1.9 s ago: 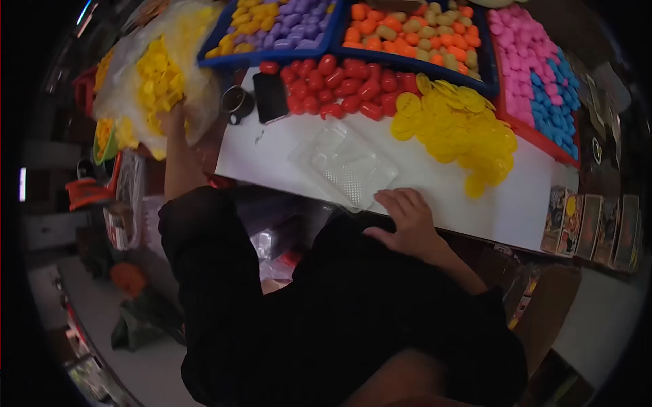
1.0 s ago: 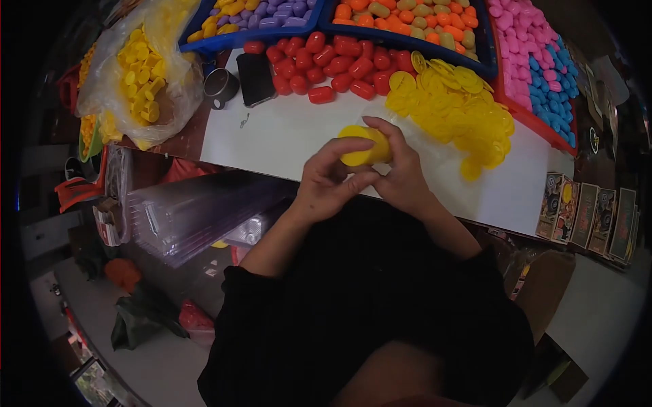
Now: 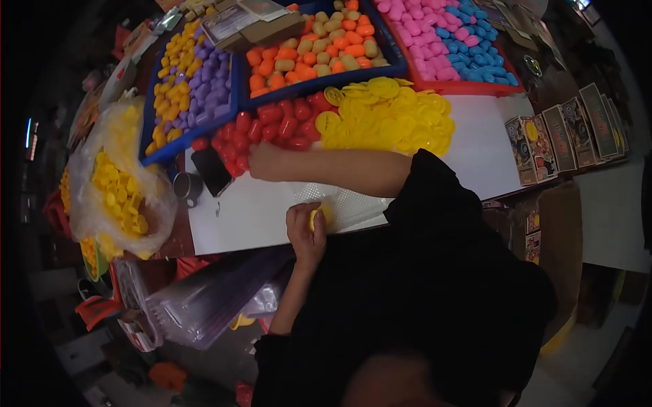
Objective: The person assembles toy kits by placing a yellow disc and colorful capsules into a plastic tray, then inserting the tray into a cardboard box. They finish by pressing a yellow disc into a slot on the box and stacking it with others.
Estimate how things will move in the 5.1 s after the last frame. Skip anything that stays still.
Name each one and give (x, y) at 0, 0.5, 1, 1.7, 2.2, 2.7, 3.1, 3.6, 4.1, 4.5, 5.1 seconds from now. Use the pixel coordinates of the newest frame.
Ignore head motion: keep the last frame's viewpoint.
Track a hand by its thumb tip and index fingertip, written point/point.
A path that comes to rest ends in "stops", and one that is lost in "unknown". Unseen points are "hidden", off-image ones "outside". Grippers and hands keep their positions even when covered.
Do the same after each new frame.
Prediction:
clear plastic tray: (341, 203) (340, 190) (339, 185) (341, 182) (338, 184) (325, 180) stops
yellow plastic knob: (319, 217) (317, 211) (318, 208) (319, 203) (315, 207) (311, 203) stops
pink capsule: hidden hidden hidden hidden hidden (350, 194) (348, 194) (337, 189) stops
blue capsule: hidden hidden hidden hidden (450, 33) (328, 197) (330, 196) (313, 194) stops
purple capsule: hidden hidden hidden hidden hidden hidden hidden hidden (174, 96) (334, 166) (293, 191)
yellow capsule: hidden hidden hidden hidden hidden hidden hidden hidden (189, 104) (227, 116) (326, 155)
tan capsule: hidden hidden hidden hidden hidden hidden hidden hidden (280, 59) (357, 156) (338, 179)
left hand: (319, 212)/(317, 205) (315, 209)/(313, 203) (314, 205)/(312, 201) (312, 202)/(313, 199) (311, 204)/(310, 200) (312, 195)/(309, 194) (315, 194)/(304, 182) (212, 88)/(196, 83) (173, 88)/(182, 89) (325, 177)/(322, 154) (321, 133)/(334, 138)
right hand: (267, 170)/(260, 166) (448, 38)/(456, 39) (424, 29)/(422, 19) (487, 83)/(493, 78) (451, 46)/(452, 31) (357, 208)/(331, 191) (359, 223)/(327, 190) (334, 92)/(324, 65) (281, 70)/(284, 55) (356, 181)/(371, 149) (371, 184)/(368, 164)

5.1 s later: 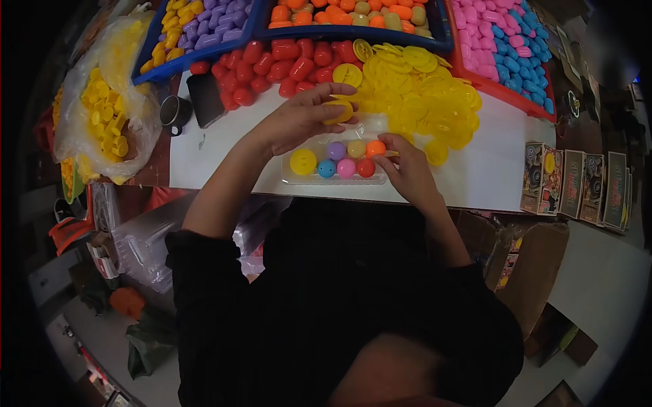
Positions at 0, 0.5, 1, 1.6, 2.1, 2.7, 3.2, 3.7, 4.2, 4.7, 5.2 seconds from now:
yellow plastic knob: (303, 162) (303, 162) (303, 162) (303, 162) (255, 153) stops
yellow capsule: (337, 112) (343, 126) (340, 128) (300, 125) stops
tan capsule: (357, 149) (357, 149) (333, 148) (308, 141) stops
orange capsule: (376, 150) (357, 151) (358, 154) (326, 133) stops
printed cardboard box: hidden hidden hidden hidden hidden hidden outside (459, 66) (452, 176) (429, 152) (434, 157)
left hand: (341, 88)/(353, 96) (350, 135)/(344, 117) (336, 139)/(340, 115) (279, 122)/(276, 108) (261, 143)/(257, 140) (214, 151)/(189, 140) (254, 85)/(235, 60) (370, 119)/(374, 60) (414, 207)/(418, 153) (417, 197)/(407, 103) (411, 191)/(422, 171)
right hand: (377, 157)/(379, 135) (355, 192)/(369, 147) (335, 166)/(352, 135) (363, 165)/(370, 144) (331, 183)/(351, 128) (397, 149)/(444, 90) outside (508, 113)/(502, 66) (440, 208)/(480, 180) (434, 189)/(449, 127) (438, 195)/(459, 118)

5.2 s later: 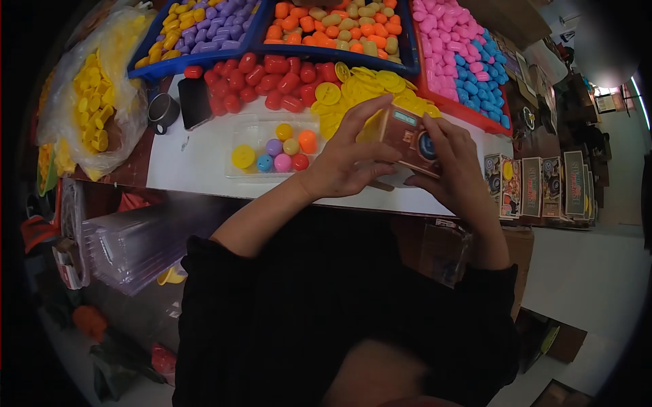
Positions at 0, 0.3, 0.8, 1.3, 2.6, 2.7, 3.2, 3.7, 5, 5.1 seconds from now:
clear plastic tray: (271, 146) (271, 146) (271, 146) (283, 162) (278, 169) (276, 168) hidden hidden hidden hidden
yellow plastic knob: (243, 157) (243, 157) (243, 157) hidden (272, 175) (271, 175) hidden hidden hidden hidden
blue capsule: (265, 163) (265, 163) (265, 163) (264, 172) (292, 186) (292, 185) hidden hidden hidden hidden
orange capsule: (308, 141) (308, 141) (308, 141) (310, 159) hidden hidden hidden hidden hidden hidden
printed cardboard box: (410, 142) (460, 165) (422, 203) (390, 181) (351, 174) (350, 174) (354, 175) (333, 180) (348, 165) (348, 164)
left hand: (388, 181)/(400, 155) (383, 188)/(393, 141) (366, 198)/(403, 176) (260, 181)/(290, 122) (263, 174)/(268, 172) (262, 174)/(265, 173) (309, 189)/(315, 191) (303, 146)/(322, 167) (337, 200)/(342, 170) (337, 196)/(343, 169)
right hand: (411, 186)/(427, 116) (503, 212)/(508, 189) (382, 234)/(395, 202) (360, 190)/(352, 190) (307, 193)/(306, 195) (305, 192)/(304, 195) (309, 197)/(306, 195) (339, 211)/(340, 178) (362, 171)/(365, 159) (363, 168)/(364, 152)

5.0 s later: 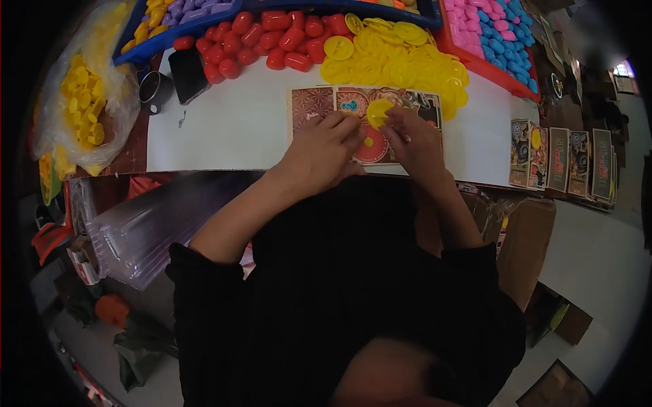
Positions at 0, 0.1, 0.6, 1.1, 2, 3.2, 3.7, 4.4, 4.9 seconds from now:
printed cardboard box: (367, 127) (367, 126) (365, 125) (366, 127) (372, 129) (449, 133) (448, 126) (547, 157) (550, 155)
yellow plastic disc: (380, 113) (381, 109) (373, 114) (375, 140) (363, 144) hidden hidden (562, 178) hidden
left hand: (356, 168)/(361, 134) (355, 163)/(361, 132) (350, 159)/(359, 131) (348, 161)/(356, 113) (349, 144)/(354, 123) (431, 164)/(456, 121) (441, 173)/(479, 104) (125, 271)/(112, 252) (133, 273)/(129, 280)
right hand: (383, 133)/(387, 120) (384, 130)/(385, 112) (384, 131)/(382, 106) (377, 155)/(386, 136) (381, 150)/(378, 135) (463, 178)/(472, 140) (443, 162)/(479, 109) (546, 196)/(562, 185) (545, 152)/(555, 150)

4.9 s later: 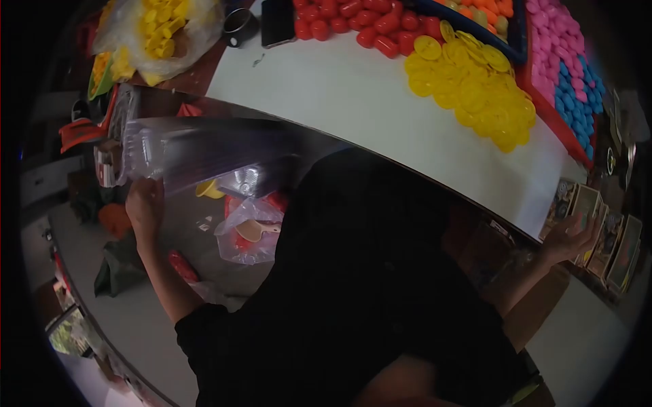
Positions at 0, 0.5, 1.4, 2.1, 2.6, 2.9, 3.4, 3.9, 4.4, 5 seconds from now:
clear plastic tray: hidden (231, 83) (378, 107) (388, 105) (393, 102) (392, 100) (396, 100) (395, 101) (390, 100) (382, 92)
yellow plastic knob: hidden hidden hidden (351, 99) (359, 112) (356, 112) (363, 107) (364, 108) (353, 109) (364, 98)
pink capsule: hidden hidden hidden hidden hidden hidden hidden hidden (565, 78) (404, 123)
blue capsule: hidden hidden hidden hidden hidden hidden hidden hidden (560, 62) (386, 112)
left hand: (155, 181)/(147, 186) (181, 132)/(194, 124) (197, 44)/(184, 49) (340, 93)/(343, 97) (351, 110)/(359, 107) (355, 110)/(353, 108) (357, 104)/(352, 106) (354, 107)/(351, 106) (351, 107)/(350, 99) (344, 51)/(329, 31)
right hand: (583, 214)/(592, 215) (444, 162)/(462, 139) (389, 151)/(388, 141) (400, 146)/(401, 132) (393, 32)/(388, 22) (561, 50)/(566, 50) (559, 44)/(560, 50) (576, 113)/(578, 104) (556, 71)/(557, 59) (402, 141)/(386, 95)

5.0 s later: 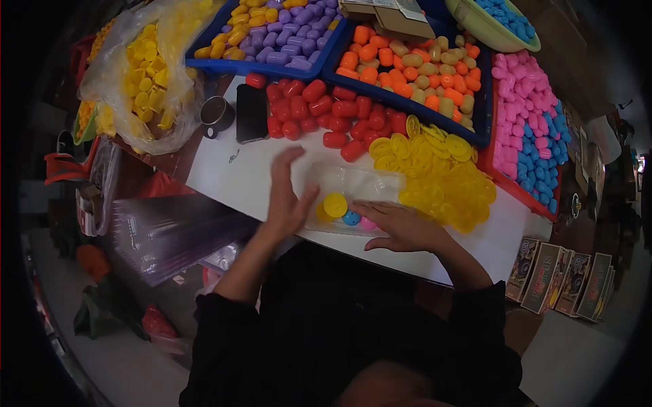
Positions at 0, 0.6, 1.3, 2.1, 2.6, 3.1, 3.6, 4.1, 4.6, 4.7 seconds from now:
pink capsule: (369, 222) (331, 226) stops
blue capsule: (351, 217) (315, 222) stops
purple capsule: hidden hidden (262, 20) (327, 210) stops
yellow capsule: hidden hidden (254, 39) (361, 181) (350, 190) (341, 198) stops
tan capsule: hidden hidden hidden (400, 211) (363, 220) stops
printed cardboard box: (387, 12) (387, 12) hidden hidden hidden outside (487, 114) (465, 246) (462, 250) (458, 248)
left hand: (313, 173)/(299, 151) (256, 57)/(253, 48) (258, 19)/(262, 18) (362, 166)/(362, 156) (348, 197)/(347, 191) (378, 165)/(377, 153) (419, 147)/(428, 93) (440, 260)/(469, 216) (438, 271)/(458, 226) (445, 270)/(459, 219)
right hand: (365, 251)/(351, 208) (451, 158)/(460, 131) (453, 95)/(457, 82) (395, 218)/(403, 198) (367, 246)/(380, 218) (400, 16)/(424, 15) (515, 184)/(506, 152) (470, 260)/(504, 246) (449, 280)/(484, 255) (443, 280)/(482, 236)

